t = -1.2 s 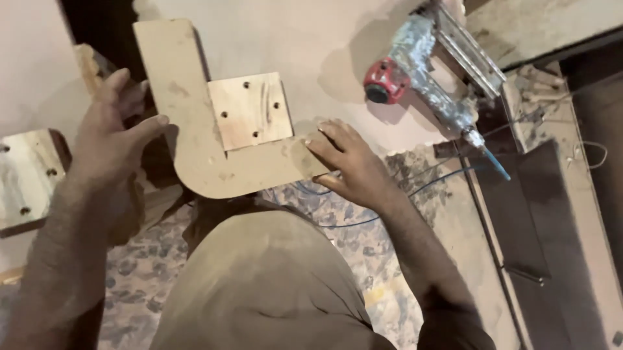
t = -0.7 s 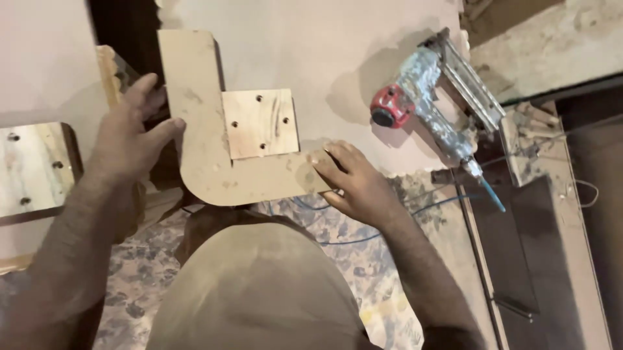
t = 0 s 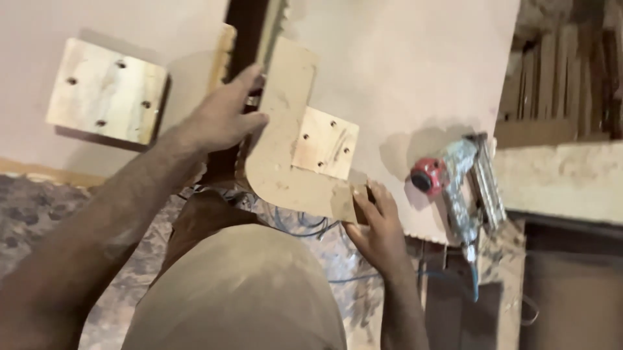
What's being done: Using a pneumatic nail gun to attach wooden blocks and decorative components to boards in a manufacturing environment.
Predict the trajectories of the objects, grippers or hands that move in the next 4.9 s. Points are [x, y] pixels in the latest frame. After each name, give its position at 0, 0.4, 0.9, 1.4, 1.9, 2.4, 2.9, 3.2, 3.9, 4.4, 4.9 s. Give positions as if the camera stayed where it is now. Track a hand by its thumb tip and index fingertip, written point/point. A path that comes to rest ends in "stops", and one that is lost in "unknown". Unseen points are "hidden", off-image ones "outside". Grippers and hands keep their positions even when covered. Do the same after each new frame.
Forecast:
L-shaped MDF corner template: [276, 167] [282, 165] [284, 165] [285, 166] [282, 156] [279, 157] [280, 155] [281, 157] [279, 159] stops
square wooden block with four holes: [325, 143] [325, 143] [325, 143] [325, 143] [325, 143] [325, 143] [325, 143] [325, 143] [325, 143] [325, 130] [319, 131]
left hand: [267, 116]/[260, 58] [271, 116]/[263, 53] [268, 118]/[262, 53] [262, 112]/[277, 84] [297, 126]/[275, 76] [294, 121]/[271, 72] [287, 116]/[268, 66] [285, 117]/[270, 71] [286, 118]/[287, 83] [287, 118]/[288, 87] [294, 130]/[283, 86]
right hand: [346, 224]/[355, 193] [350, 224]/[358, 194] [350, 224]/[361, 195] [350, 218]/[361, 186] [350, 209]/[360, 177] [353, 206]/[361, 175] [353, 207]/[362, 175] [356, 208]/[364, 176] [354, 148]/[378, 120] [332, 145]/[350, 106] [364, 161]/[386, 129]

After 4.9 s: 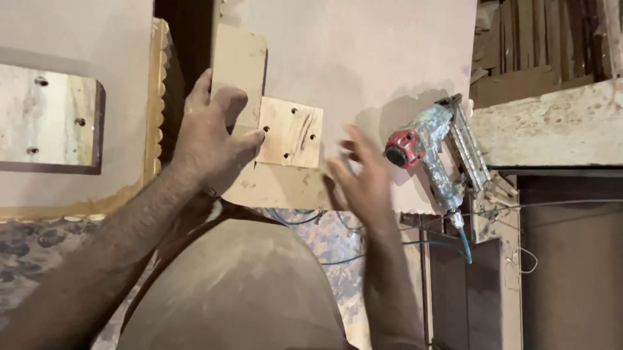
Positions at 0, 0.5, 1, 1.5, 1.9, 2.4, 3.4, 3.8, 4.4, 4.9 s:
pneumatic nail gun with red cap: [434, 150] [432, 153] [485, 163] [389, 148] [380, 143] [379, 183] [354, 172] [333, 140] [394, 143] [424, 98]
left hand: [260, 140]/[241, 97] [257, 141]/[239, 97] [252, 147]/[234, 103] [253, 143]/[234, 98] [254, 142]/[234, 97] [254, 140]/[235, 97] [240, 119]/[245, 97] [241, 125]/[245, 96] [240, 118]/[241, 96] [241, 126]/[240, 111]
right hand: [336, 160]/[353, 125] [410, 176]/[439, 144] [472, 179]/[476, 165] [385, 162]/[384, 136] [376, 154]/[375, 138] [382, 203]/[379, 188] [358, 194]/[355, 178] [337, 158]/[336, 134] [396, 165]/[401, 149] [417, 136]/[416, 102]

